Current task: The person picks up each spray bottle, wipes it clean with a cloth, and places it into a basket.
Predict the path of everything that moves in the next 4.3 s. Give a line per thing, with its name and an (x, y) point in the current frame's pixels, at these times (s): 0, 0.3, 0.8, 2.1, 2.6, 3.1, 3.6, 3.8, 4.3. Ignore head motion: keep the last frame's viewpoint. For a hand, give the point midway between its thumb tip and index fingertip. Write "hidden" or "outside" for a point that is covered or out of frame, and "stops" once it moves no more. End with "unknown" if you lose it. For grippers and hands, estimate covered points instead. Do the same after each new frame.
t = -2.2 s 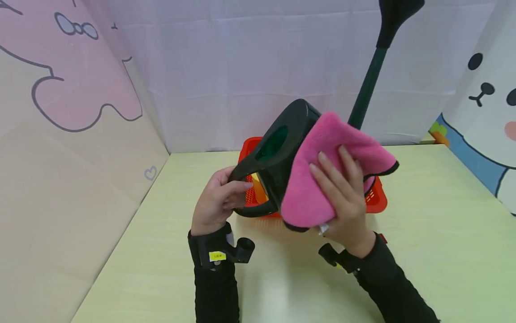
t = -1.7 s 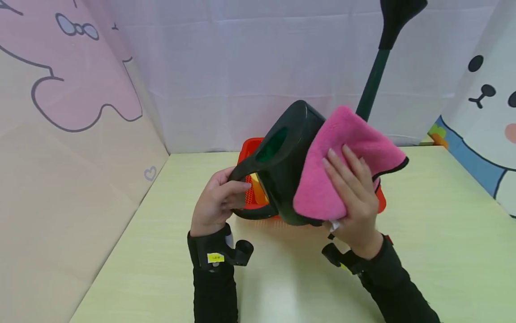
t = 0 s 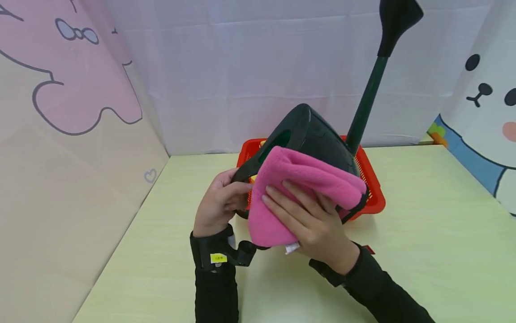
dark green long-spout watering can: (306, 144) (302, 136) (303, 169) (299, 166) (288, 151) (301, 143) (299, 165) (301, 166) (302, 141)
pink cloth with black trim: (302, 192) (309, 185) (358, 148) (356, 152) (328, 167) (299, 191) (355, 153) (359, 151) (306, 189)
right hand: (269, 213) (276, 207) (340, 160) (334, 169) (297, 192) (265, 213) (336, 166) (336, 165) (275, 212)

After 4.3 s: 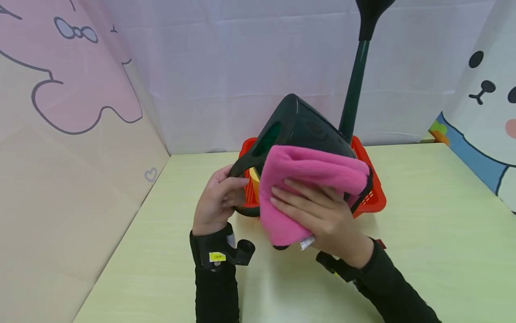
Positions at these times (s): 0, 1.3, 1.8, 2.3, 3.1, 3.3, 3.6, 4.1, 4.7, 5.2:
dark green long-spout watering can: (303, 140) (289, 149) (299, 145) (297, 156) (294, 144) (289, 142) (290, 152) (286, 138) (284, 136) (289, 153)
pink cloth with black trim: (306, 188) (332, 173) (297, 202) (365, 146) (291, 209) (312, 191) (359, 151) (316, 184) (310, 184) (357, 153)
left hand: (242, 179) (238, 180) (237, 180) (238, 181) (232, 179) (230, 179) stops
right hand: (276, 211) (302, 200) (265, 224) (349, 162) (263, 231) (283, 218) (341, 169) (283, 210) (280, 207) (337, 167)

